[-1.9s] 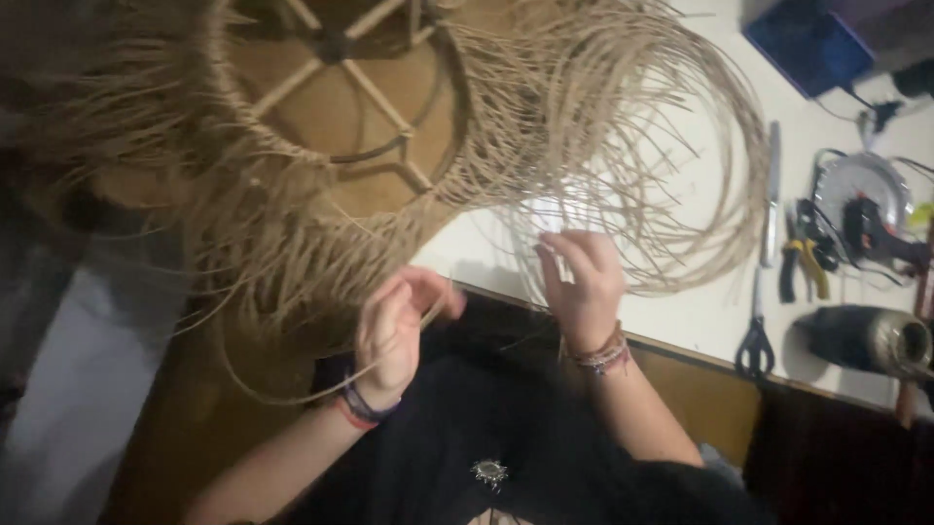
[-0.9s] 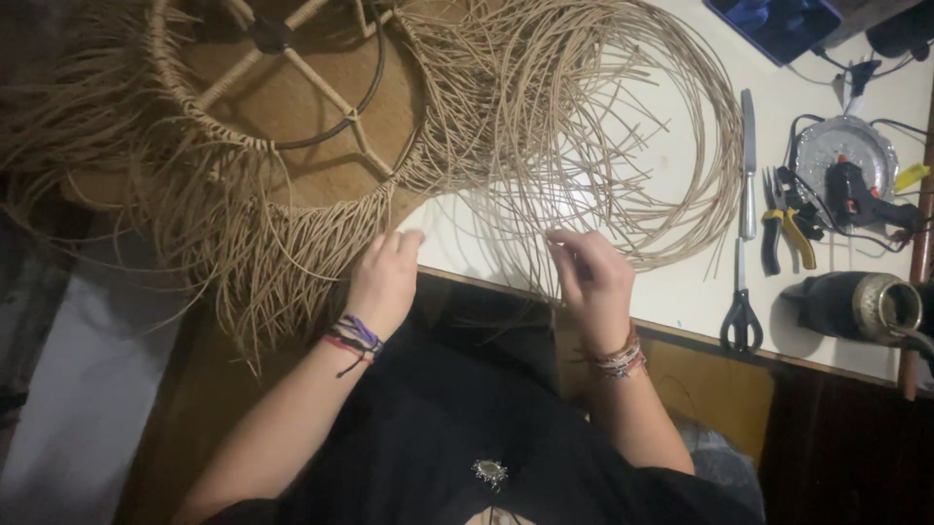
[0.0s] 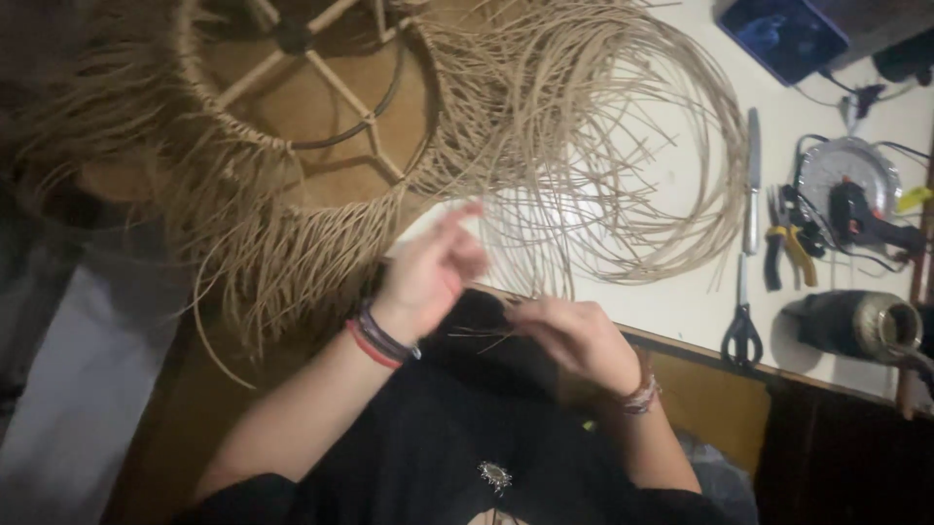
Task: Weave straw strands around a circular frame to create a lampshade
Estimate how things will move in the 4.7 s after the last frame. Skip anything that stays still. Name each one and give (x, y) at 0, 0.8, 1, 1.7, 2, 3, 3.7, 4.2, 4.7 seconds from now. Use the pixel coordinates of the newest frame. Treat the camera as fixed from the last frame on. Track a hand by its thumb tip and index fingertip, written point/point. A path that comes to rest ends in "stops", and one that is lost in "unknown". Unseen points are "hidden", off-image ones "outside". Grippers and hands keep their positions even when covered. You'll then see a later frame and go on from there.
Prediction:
tan straw strand: (511, 300) (496, 267) (513, 233) (503, 289) (442, 334) (466, 282) (463, 278) (486, 305) (443, 324)
left hand: (457, 221)/(480, 206) (497, 280)/(503, 288) (498, 217)/(523, 212) (481, 303)/(498, 304) (438, 197)/(467, 197) (456, 244)/(473, 250) (423, 207)/(446, 208) (491, 327)/(489, 296) (433, 355)/(444, 282)
right hand: (526, 324)/(508, 317) (540, 210)/(508, 213) (520, 219)/(507, 254) (562, 205)/(548, 228) (456, 347)/(476, 368) (477, 299)/(448, 304) (493, 311)/(467, 322) (500, 320)/(489, 318) (529, 326)/(521, 321)

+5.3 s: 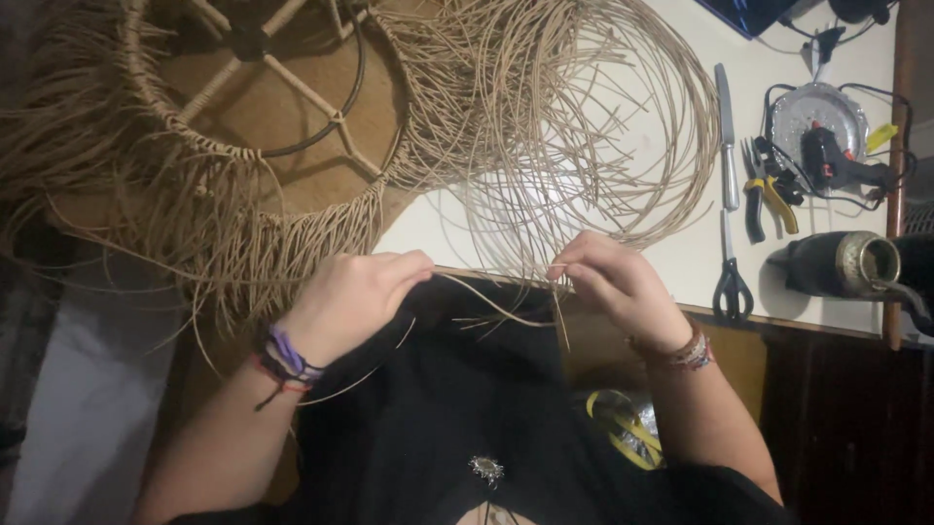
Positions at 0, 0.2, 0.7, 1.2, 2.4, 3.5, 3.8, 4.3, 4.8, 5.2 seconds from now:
tan straw strand: (445, 277) (457, 279) (444, 269) (398, 360) (331, 170) (255, 244) (292, 178) (238, 157) (240, 110) (259, 216)
left hand: (421, 273)/(433, 267) (417, 273)/(432, 268) (409, 270)/(423, 271) (299, 301)/(287, 252) (319, 131)/(324, 145) (176, 269)/(176, 249) (292, 217)/(290, 182) (188, 83)/(220, 144) (130, 34)/(173, 93) (266, 220)/(306, 262)
right hand: (567, 267)/(551, 275) (548, 307)/(545, 311) (557, 296)/(554, 292) (485, 214)/(457, 225) (366, 183)/(355, 175) (323, 192)/(322, 193) (326, 193)/(326, 192) (337, 180)/(352, 197) (335, 180)/(360, 196) (331, 253)/(343, 255)

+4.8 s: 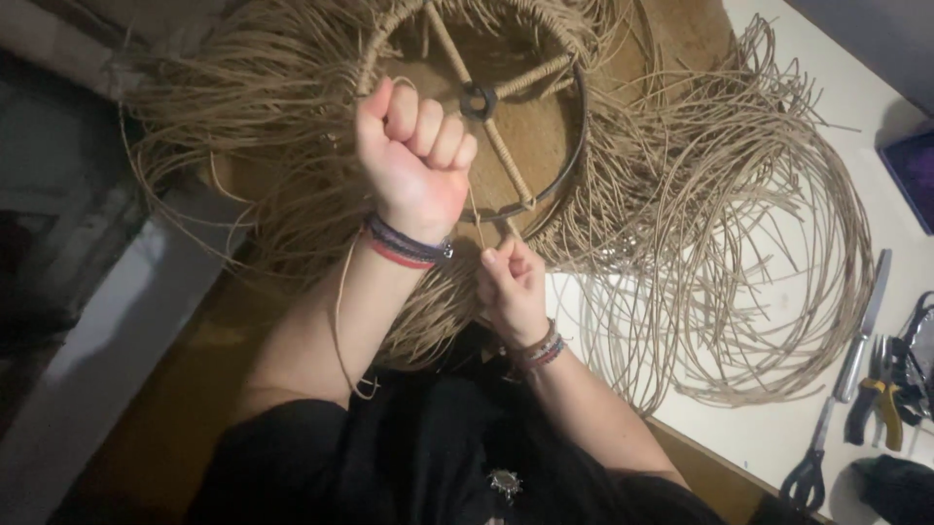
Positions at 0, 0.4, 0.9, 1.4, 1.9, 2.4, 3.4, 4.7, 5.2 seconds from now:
tan straw strand: (452, 182) (432, 299) (345, 277) (313, 248) hidden hidden hidden hidden hidden
tan straw strand: hidden hidden hidden hidden hidden hidden (567, 367) (707, 516) (564, 411)
left hand: (390, 84)/(398, 145) (443, 312)/(454, 354) (407, 282)/(396, 290) (293, 355)/(321, 388) (431, 373)/(437, 366) (639, 337)/(651, 331) (530, 265)/(546, 268) outside/(918, 412) (661, 490)/(663, 481)
right hand: (487, 252)/(502, 272) (457, 324)/(466, 328) (440, 228)/(467, 225) (477, 312)/(465, 281) (654, 349)/(663, 342) (669, 352)/(671, 355) (821, 487)/(786, 480) (797, 447)/(767, 422) (750, 442)/(722, 411)

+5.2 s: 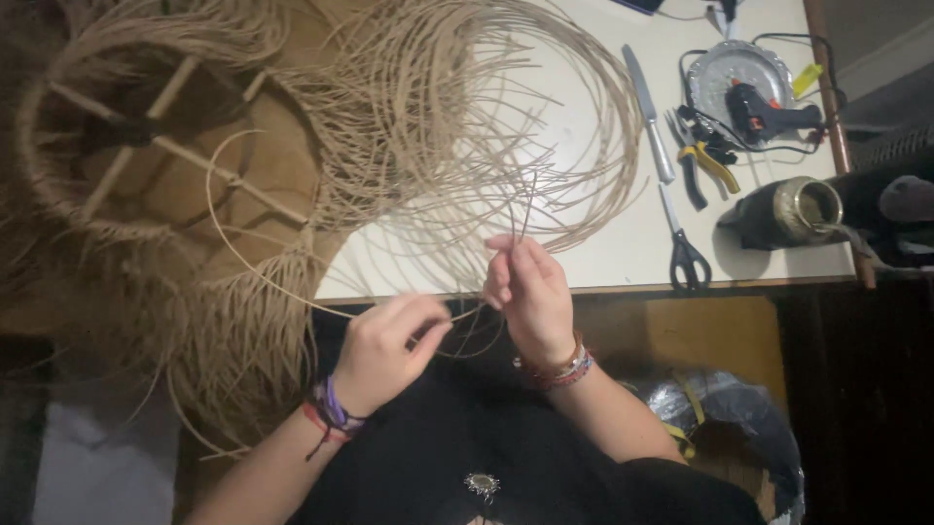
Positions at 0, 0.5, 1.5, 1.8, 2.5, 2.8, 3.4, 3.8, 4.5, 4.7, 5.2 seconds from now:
tan straw strand: (328, 309) (410, 324) (380, 294) (441, 318) (355, 301) (360, 300) (355, 418) (342, 290) (223, 244) (190, 243) (245, 315)
left hand: (451, 324)/(447, 316) (403, 279)/(430, 292) (278, 290)/(303, 279) (455, 348)/(438, 266) (236, 311)/(266, 310) (233, 325)/(255, 324) (143, 336)/(140, 298) (222, 266)/(219, 251) (288, 275)/(288, 273) (271, 270)/(273, 277) (226, 240)/(240, 246)
right hand: (519, 245)/(490, 237) (421, 316)/(399, 326) (543, 305)/(546, 320) (462, 324)/(461, 322) (516, 319)/(519, 330) (530, 297)/(534, 299) (453, 218)/(443, 228) (216, 190)/(203, 183) (264, 227)/(251, 226) (288, 242)/(258, 226) (280, 241)/(297, 238)

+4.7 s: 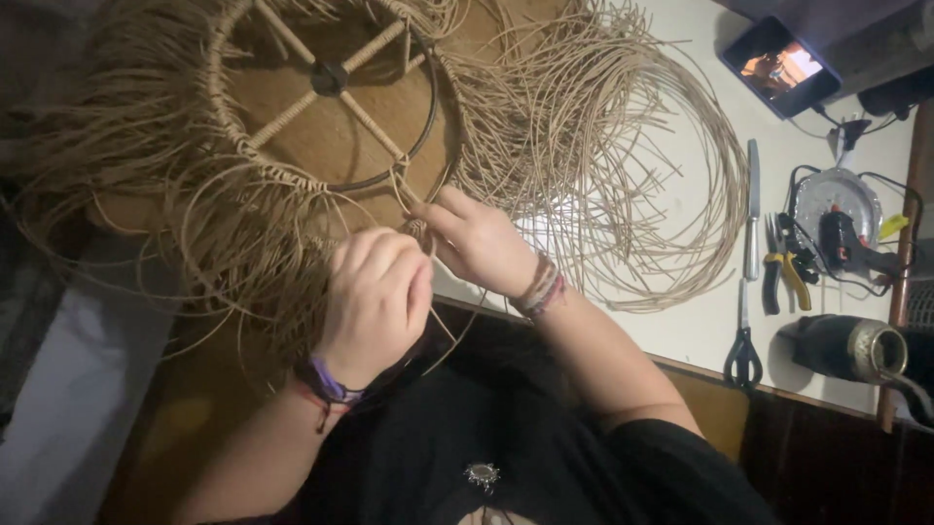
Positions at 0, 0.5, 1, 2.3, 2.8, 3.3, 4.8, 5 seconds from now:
tan straw strand: (350, 211) (376, 298) (358, 271) (348, 305) (297, 236) (284, 163) (219, 258) (171, 283)
left hand: (430, 267)/(424, 273) (401, 225)/(409, 235) (396, 180)/(383, 172) (374, 289)/(376, 253) (257, 115)/(279, 177) (190, 28)/(230, 103) (223, 270)/(228, 281) (111, 314)/(167, 285)
right hand: (430, 236)/(410, 211) (420, 231)/(437, 232) (434, 220)/(419, 213) (385, 237)/(377, 243) (396, 218)/(409, 233) (399, 228)/(421, 242) (323, 189)/(367, 190) (322, 189)/(354, 187)

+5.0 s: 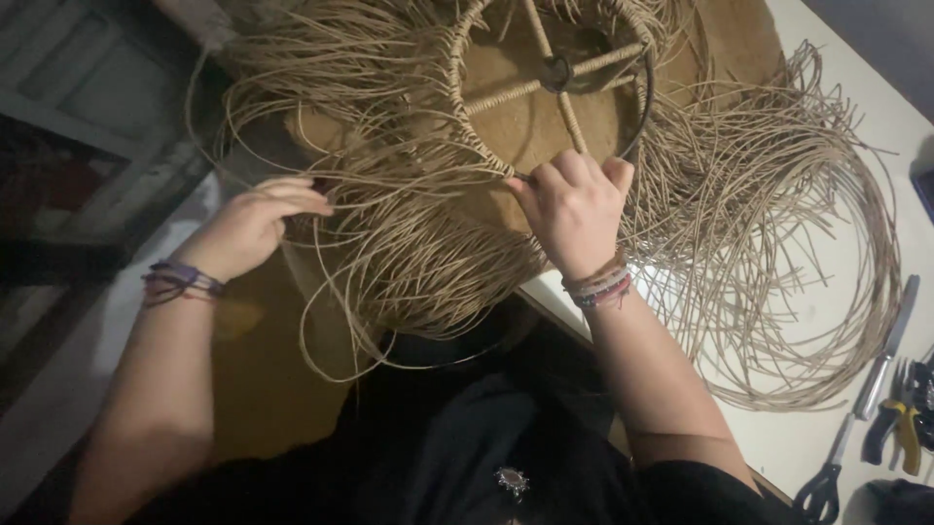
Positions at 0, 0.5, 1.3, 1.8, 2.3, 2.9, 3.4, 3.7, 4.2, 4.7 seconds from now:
tan straw strand: (328, 211) (272, 203) hidden hidden hidden hidden hidden hidden hidden hidden
left hand: (273, 220)/(326, 212) (218, 199)/(238, 177) (449, 188)/(442, 166) (409, 154)/(429, 126) (393, 149)/(417, 126) (524, 174)/(516, 160) (471, 141)/(491, 118) (421, 208)/(415, 153) (656, 345)/(672, 323) (711, 308)/(700, 308)
right hand: (508, 179)/(537, 188) (502, 183)/(522, 175) (508, 184)/(524, 188) (497, 181)/(523, 188) (493, 179)/(525, 190) (529, 187)/(534, 182) (524, 183)/(532, 178) (547, 230)/(536, 175) (653, 361)/(679, 324) (707, 364)/(717, 363)

